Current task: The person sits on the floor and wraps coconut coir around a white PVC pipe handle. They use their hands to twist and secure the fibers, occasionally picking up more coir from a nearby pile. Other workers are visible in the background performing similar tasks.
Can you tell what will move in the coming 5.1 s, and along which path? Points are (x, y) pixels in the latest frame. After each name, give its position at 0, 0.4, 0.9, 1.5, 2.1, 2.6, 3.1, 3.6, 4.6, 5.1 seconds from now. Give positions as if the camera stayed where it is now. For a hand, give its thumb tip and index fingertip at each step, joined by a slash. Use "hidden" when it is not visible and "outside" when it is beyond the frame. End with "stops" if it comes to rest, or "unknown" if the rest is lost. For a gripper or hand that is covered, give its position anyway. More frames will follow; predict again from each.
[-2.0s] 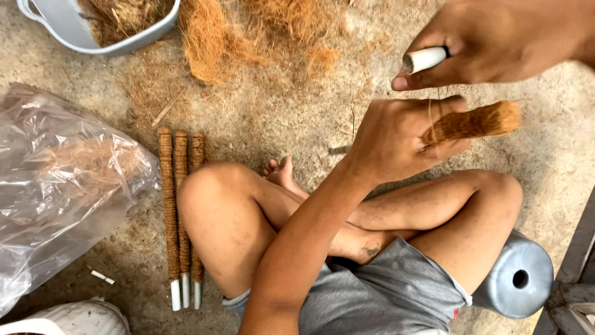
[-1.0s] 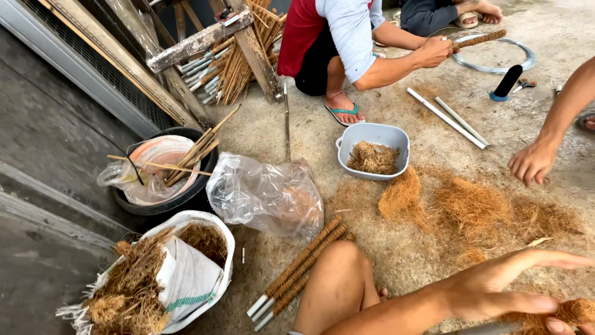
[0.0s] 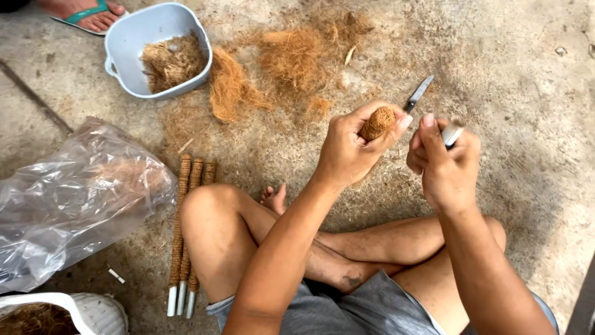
coir-wrapped PVC pole: (372, 132) (378, 136) (380, 144) (348, 129) (394, 132) (421, 164) (410, 163) (371, 140) (356, 151) (338, 146)
short white pipe spool of thread: (451, 136) (454, 102) (449, 88) (456, 164) (353, 199) (369, 135) (415, 111) (422, 102) (409, 103) (380, 104)
left hand: (405, 124)/(398, 129) (405, 137)/(405, 127) (412, 148)/(393, 158) (374, 125)/(365, 141) (419, 121)/(406, 128) (439, 171)/(422, 161) (432, 158)/(419, 151) (398, 141)/(397, 139) (380, 160)/(375, 166) (362, 156)/(356, 164)
right hand: (428, 119)/(422, 149) (430, 93)/(437, 119) (424, 79)/(436, 111) (424, 140)/(447, 182) (385, 181)/(403, 186) (376, 150)/(404, 138) (392, 132)/(415, 146) (397, 104)/(394, 121) (384, 91)/(386, 120) (393, 80)/(376, 111)

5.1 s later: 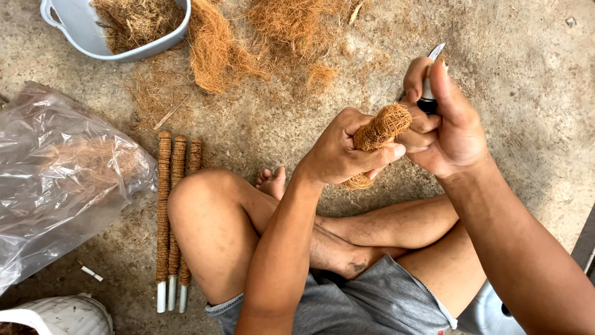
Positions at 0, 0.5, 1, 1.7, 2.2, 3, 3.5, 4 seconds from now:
coir-wrapped PVC pole: (368, 140) (365, 136) (356, 130) (405, 112) (445, 163) (430, 172) (383, 124) (381, 118)
short white pipe spool of thread: (429, 93) (423, 86) (451, 91) (359, 225) (393, 166) (446, 70) (484, 104) (492, 139)
left hand: (399, 152)/(388, 161) (395, 149)/(374, 159) (383, 142)/(360, 150) (436, 111)/(425, 114) (465, 169)/(446, 162) (457, 185)/(452, 158) (413, 138)/(405, 143) (411, 123)/(404, 128)
right hand: (451, 64)/(422, 101) (415, 79)/(413, 97) (466, 68)/(452, 113) (396, 225)/(395, 226) (366, 182)/(371, 168) (420, 93)/(454, 103) (447, 102)/(461, 140) (454, 126)/(472, 168)

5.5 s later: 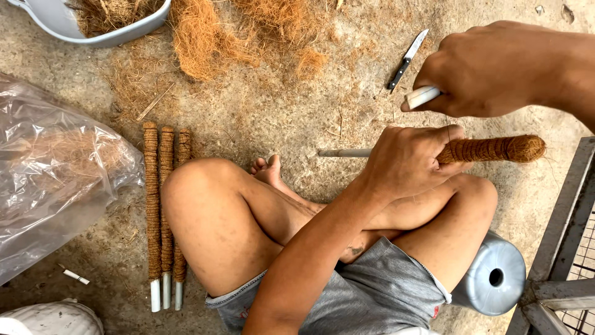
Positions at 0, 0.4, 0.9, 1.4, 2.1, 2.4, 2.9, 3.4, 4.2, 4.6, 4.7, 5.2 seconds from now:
coir-wrapped PVC pole: (448, 151) (432, 132) (377, 87) (403, 72) (443, 138) (441, 140) (426, 127) (414, 106) (434, 118) (412, 133) (408, 133) (409, 126)
short white pipe spool of thread: (424, 96) (466, 70) (489, 64) (431, 138) (412, 111) (416, 93) (451, 58) (479, 90) (484, 114) (453, 140) (450, 142) (443, 139)
left hand: (469, 169)/(461, 131) (458, 146)/(450, 122) (408, 94)/(407, 90) (430, 74)/(418, 79) (463, 150)/(455, 123) (463, 156)/(456, 122) (449, 135)/(441, 122) (437, 116)/(433, 101) (454, 128)/(448, 121) (435, 134)/(423, 137) (429, 135)/(416, 141) (426, 132)/(415, 134)
right hand: (428, 105)/(457, 102) (433, 87)/(460, 110) (451, 58)/(464, 104) (430, 122)/(444, 131) (432, 118)/(454, 99) (422, 100)/(453, 102) (421, 78)/(450, 102) (446, 93)/(447, 114) (456, 108)/(454, 129) (444, 120)/(430, 148) (443, 121)/(431, 148) (438, 114)/(420, 138)

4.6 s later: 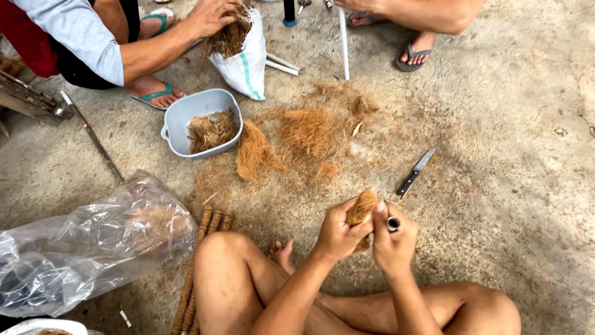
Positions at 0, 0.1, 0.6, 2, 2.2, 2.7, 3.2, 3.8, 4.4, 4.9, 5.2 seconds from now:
coir-wrapped PVC pole: (358, 214) (354, 213) (350, 206) (360, 196) (358, 195) (316, 185) (320, 182) (329, 166) (348, 218) (354, 225) (350, 224)
short white pipe spool of thread: (393, 224) (388, 224) (381, 221) (391, 208) (388, 206) (346, 190) (350, 182) (365, 198) (316, 207) (308, 221) (306, 208)
left hand: (376, 217)/(369, 219) (372, 217)/(363, 222) (362, 212)/(358, 214) (372, 199)/(364, 207) (372, 197)/(363, 206) (332, 184)/(328, 190) (329, 189)/(331, 186) (341, 168)/(341, 169) (381, 214)/(375, 207) (390, 233)/(385, 223) (384, 231)/(380, 221)
right hand: (379, 205)/(378, 230) (375, 205)/(377, 230) (370, 199)/(367, 220) (378, 189)/(370, 209) (378, 186)/(373, 205) (335, 172)/(339, 193) (335, 170)/(336, 193) (348, 182)/(357, 211) (333, 201)/(344, 200) (317, 205)/(327, 215) (315, 209)/(333, 212)

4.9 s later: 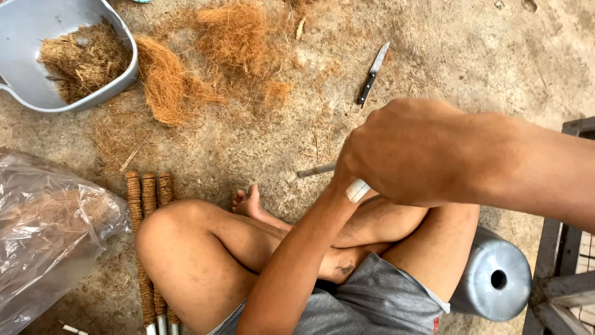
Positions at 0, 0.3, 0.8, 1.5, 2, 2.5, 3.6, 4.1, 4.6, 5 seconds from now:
coir-wrapped PVC pole: (363, 160) (363, 162) (394, 146) (356, 124) (346, 111) (368, 164) (389, 158) (359, 134) (353, 121) (328, 106)
short white pipe spool of thread: (359, 189) (352, 171) (366, 100) (414, 100) (361, 167) (349, 167) (375, 99) (414, 91) (414, 104) (403, 152)
left hand: (409, 159)/(400, 150) (408, 160)/(401, 151) (413, 156)/(402, 132) (374, 130)/(367, 116) (364, 115)/(355, 101) (411, 161)/(400, 149) (409, 170)/(398, 142) (380, 140)/(369, 128) (371, 127)/(358, 109) (338, 116)/(326, 88)
right hand: (371, 166)/(380, 173) (369, 171)/(395, 169) (364, 126)/(399, 124) (385, 102)/(397, 126) (362, 150)/(375, 155) (384, 171)/(381, 151) (370, 125)/(401, 124) (385, 113)/(387, 119) (388, 103)/(395, 128) (375, 131)/(394, 164)

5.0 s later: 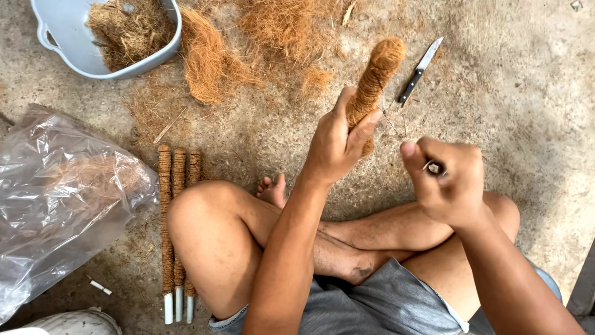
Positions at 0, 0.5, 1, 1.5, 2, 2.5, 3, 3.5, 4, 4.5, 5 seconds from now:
coir-wrapped PVC pole: (361, 107) (375, 108) (388, 162) (420, 169) (397, 150) (384, 137) (376, 137) (373, 149) (383, 156) (399, 167) (406, 166)
short white pipe spool of thread: (434, 168) (372, 189) (356, 151) (384, 121) (424, 99) (439, 140) (427, 156) (416, 190) (411, 183) (428, 198) (433, 185)
left hand: (370, 119)/(362, 88) (384, 119)/(377, 102) (427, 167)/(419, 153) (430, 185)/(425, 149) (410, 164)/(404, 136) (400, 146)/(389, 129) (390, 155)/(368, 115) (385, 161)/(377, 127) (393, 167)/(387, 153) (414, 176)/(405, 164) (419, 171)/(414, 167)
right hand: (407, 142)/(421, 180) (398, 175)/(401, 181) (375, 156)/(391, 146) (375, 144)/(416, 145) (397, 110)/(407, 131) (416, 132)/(423, 158) (404, 150)/(408, 176) (397, 175)/(401, 196) (393, 158)/(404, 178) (410, 180)/(419, 197) (415, 179)/(418, 192)

